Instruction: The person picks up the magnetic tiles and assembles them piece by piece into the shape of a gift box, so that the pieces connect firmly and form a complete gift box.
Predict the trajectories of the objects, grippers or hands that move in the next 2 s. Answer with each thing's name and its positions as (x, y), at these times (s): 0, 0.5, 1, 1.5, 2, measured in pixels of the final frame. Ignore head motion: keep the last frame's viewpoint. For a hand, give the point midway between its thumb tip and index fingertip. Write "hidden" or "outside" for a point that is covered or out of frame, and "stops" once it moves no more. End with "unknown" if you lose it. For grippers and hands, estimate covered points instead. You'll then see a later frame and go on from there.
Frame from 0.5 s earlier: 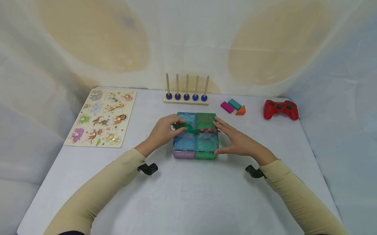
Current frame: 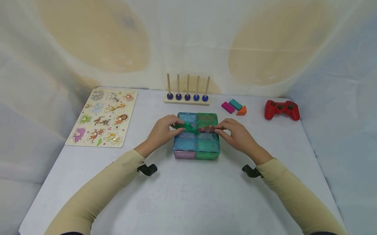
left hand: (185, 128) (186, 128) (183, 127) (180, 131) (174, 130)

